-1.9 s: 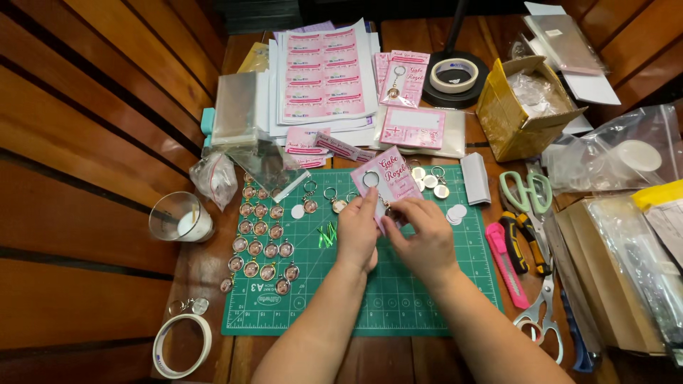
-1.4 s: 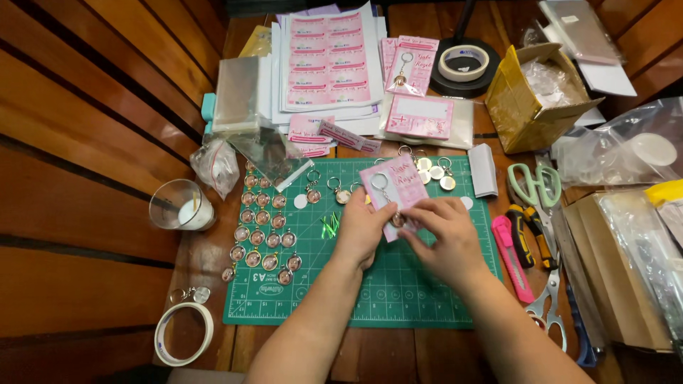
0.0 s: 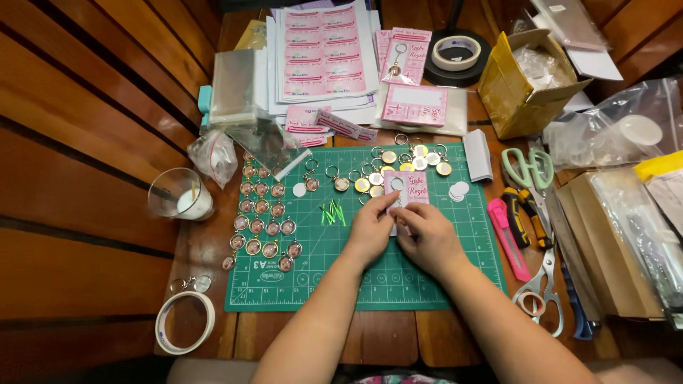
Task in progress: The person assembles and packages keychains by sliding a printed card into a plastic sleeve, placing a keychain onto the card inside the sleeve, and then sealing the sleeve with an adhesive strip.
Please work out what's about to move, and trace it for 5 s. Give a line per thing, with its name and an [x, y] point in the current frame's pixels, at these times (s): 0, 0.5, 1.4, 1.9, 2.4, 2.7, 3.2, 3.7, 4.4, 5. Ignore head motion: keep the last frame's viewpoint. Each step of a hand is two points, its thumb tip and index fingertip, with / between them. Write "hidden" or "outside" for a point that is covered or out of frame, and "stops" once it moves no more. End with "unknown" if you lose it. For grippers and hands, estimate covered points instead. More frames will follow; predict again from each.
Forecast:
pink printed card: [407, 201] [407, 199] [402, 197] [401, 195] [402, 195] [402, 195] [402, 195] [401, 195] [404, 221] [408, 232]
left hand: [388, 216]/[398, 192] [388, 221]/[397, 192] [401, 208]/[400, 201] [400, 204]/[400, 197] [398, 205]/[399, 199] [398, 205]/[399, 199] [399, 205]/[400, 200] [400, 206]/[400, 205] [389, 205]/[390, 200] [395, 210]/[394, 207]
right hand: [400, 227]/[393, 212] [406, 229]/[403, 214] [403, 216]/[403, 195] [401, 212]/[401, 191] [401, 212]/[400, 191] [401, 211]/[401, 191] [402, 213]/[402, 191] [402, 215]/[402, 194] [403, 212]/[404, 190] [398, 217]/[399, 195]

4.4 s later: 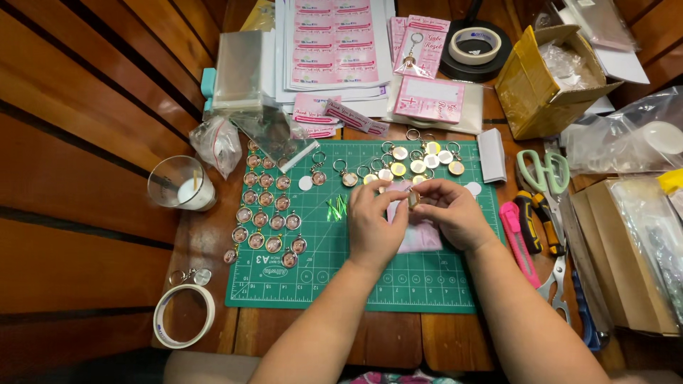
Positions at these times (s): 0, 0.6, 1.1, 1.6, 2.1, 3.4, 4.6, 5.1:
pink printed card: [414, 220] [418, 231] [418, 232] [417, 232] [417, 229] [421, 226] [395, 199] [401, 199]
metal keychain with round photo pendant: [412, 197] [406, 200] [406, 202] [407, 202] [411, 198] [416, 196] [388, 198] [389, 198]
left hand: [401, 203]/[403, 197] [406, 208]/[405, 205] [404, 209]/[402, 210] [403, 210]/[402, 209] [381, 194]/[382, 194] [386, 205]/[382, 190] [371, 196]/[381, 186] [375, 193]/[386, 190]
right hand: [413, 210]/[415, 187] [408, 215]/[410, 192] [407, 216]/[407, 194] [407, 215]/[408, 192] [411, 208]/[413, 187] [417, 205]/[421, 184] [395, 226]/[390, 211] [390, 228]/[387, 213]

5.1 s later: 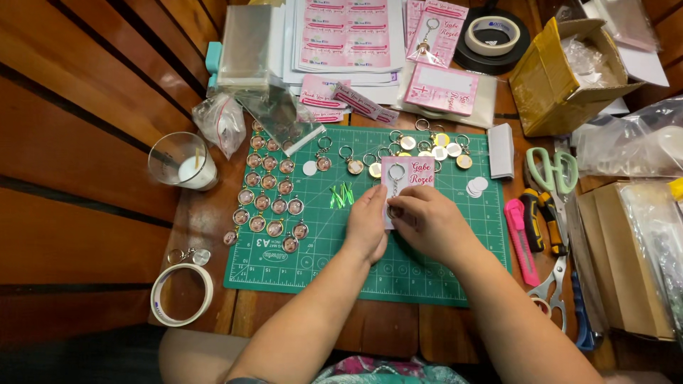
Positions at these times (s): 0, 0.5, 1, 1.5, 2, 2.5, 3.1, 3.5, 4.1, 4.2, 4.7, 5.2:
pink printed card: [408, 192] [407, 194] [405, 193] [394, 178] [404, 180] [414, 180] [442, 172] stops
metal keychain with round photo pendant: [396, 190] [396, 193] [394, 193] [383, 184] [391, 184] [399, 185] [426, 177] stops
large clear plastic bag with white strip: [281, 119] [281, 119] [281, 119] [281, 119] [281, 119] [281, 119] [281, 119] [266, 109] [282, 125] [282, 121] [282, 115] [284, 109]
left hand: [382, 184]/[393, 182] [380, 186]/[390, 182] [379, 187]/[387, 179] [367, 182]/[375, 170] [376, 187]/[381, 170] [378, 189]/[383, 170] [358, 165]/[355, 146] [315, 132]/[311, 123] [293, 121]/[305, 125] [309, 119]/[305, 116] [314, 114]/[303, 101] [308, 90]/[306, 95]
right hand: [395, 221]/[393, 205] [396, 223]/[395, 203] [399, 226]/[396, 198] [429, 195]/[436, 183] [394, 198]/[394, 193] [403, 195]/[407, 185] [431, 189]/[432, 182] [430, 193]/[435, 176] stops

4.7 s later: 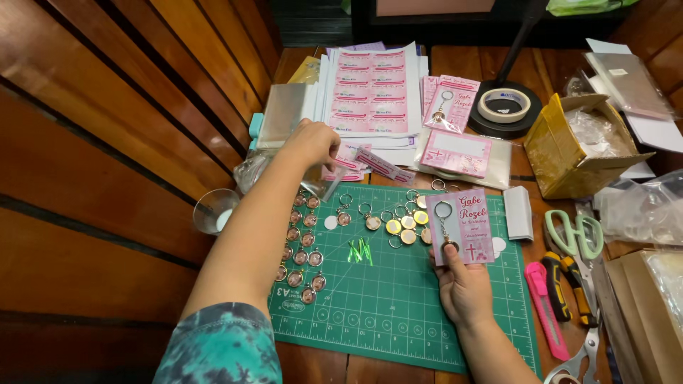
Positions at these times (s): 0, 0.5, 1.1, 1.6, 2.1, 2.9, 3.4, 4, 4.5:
pink printed card: [460, 227] [460, 227] [461, 226] [460, 227] [455, 229] [447, 231] [466, 234] [491, 201] [475, 230]
metal keychain with round photo pendant: [445, 228] [445, 228] [446, 228] [445, 227] [440, 230] [432, 235] [448, 235] [484, 216] [474, 246]
large clear plastic bag with white strip: [311, 173] [312, 169] [320, 153] [328, 146] [508, 217] [593, 289] [579, 277] stops
small clear plastic sleeve: hidden hidden hidden hidden hidden hidden [415, 286] [428, 257] [413, 262]
left hand: [338, 173]/[329, 162] [333, 153]/[332, 157] [339, 139]/[339, 138] [313, 105]/[319, 123] [487, 170]/[476, 171] [602, 204]/[587, 206] [433, 218]/[429, 214] [425, 237]/[424, 231] [428, 235]/[424, 232]
right hand: [448, 248]/[452, 232] [448, 248]/[452, 232] [449, 248]/[453, 231] [449, 249]/[454, 231] [435, 257]/[439, 240] [417, 243]/[432, 248] [453, 244]/[450, 241] [512, 218]/[520, 205] [499, 239]/[496, 214]

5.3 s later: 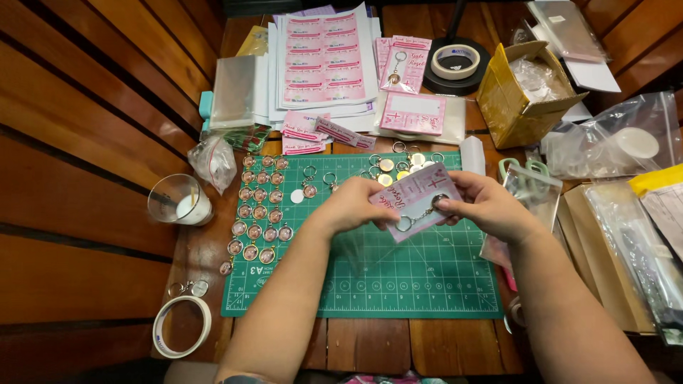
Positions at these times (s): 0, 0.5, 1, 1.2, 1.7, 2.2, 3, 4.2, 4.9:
pink printed card: [416, 202] [420, 194] [416, 200] [416, 197] [417, 206] [418, 203] [416, 206] [398, 223] [408, 211]
metal keychain with round photo pendant: [423, 214] [427, 207] [420, 213] [422, 211] [423, 218] [425, 214] [422, 217] [409, 234] hidden
small clear plastic sleeve: [368, 243] [377, 242] [382, 241] [383, 240] [385, 246] [399, 235] [403, 231] [397, 229] [407, 218]
left hand: [401, 222]/[396, 210] [410, 221]/[404, 199] [414, 216]/[396, 150] [401, 209]/[393, 157] [408, 218]/[408, 197] [416, 209]/[415, 197] [418, 206]/[415, 197] [417, 184]/[410, 180] [410, 201]/[407, 185]
right hand: [439, 204]/[430, 178] [445, 190]/[434, 166] [437, 194]/[424, 168] [440, 190]/[428, 164] [437, 198]/[422, 171] [435, 190]/[424, 159] [429, 197]/[422, 179] [413, 208]/[413, 197] [417, 177]/[416, 168]

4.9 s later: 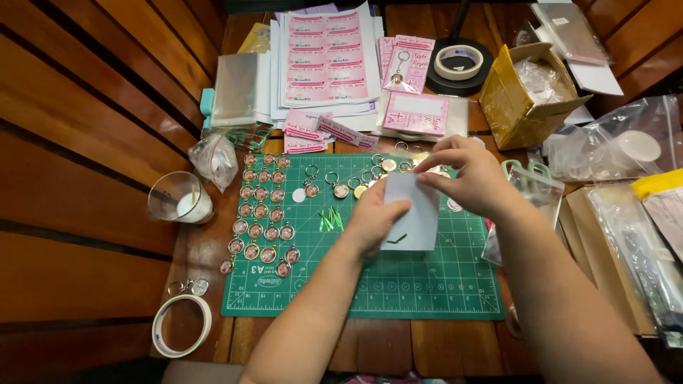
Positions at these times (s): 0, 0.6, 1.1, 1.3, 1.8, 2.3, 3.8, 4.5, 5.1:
pink printed card: [410, 212] [406, 217] [407, 225] [406, 225] [406, 231] [405, 229] [409, 232] [405, 239] [399, 241]
small clear plastic sleeve: [409, 219] [406, 224] [407, 225] [406, 225] [406, 231] [405, 226] [409, 227] [405, 234] [399, 235]
left hand: [411, 202]/[408, 186] [407, 192]/[403, 188] [388, 174]/[403, 172] [386, 173]/[402, 170] [388, 173]/[405, 170] [382, 171]/[400, 168] [387, 183]/[395, 171] [393, 184]/[406, 179] [396, 189]/[408, 184]
right hand: [419, 178]/[419, 169] [416, 194]/[416, 179] [412, 196]/[413, 186] [406, 196]/[407, 187] [406, 197]/[411, 192] [415, 199]/[418, 190] [415, 189]/[416, 184] [406, 182]/[403, 179] [413, 180]/[410, 179]

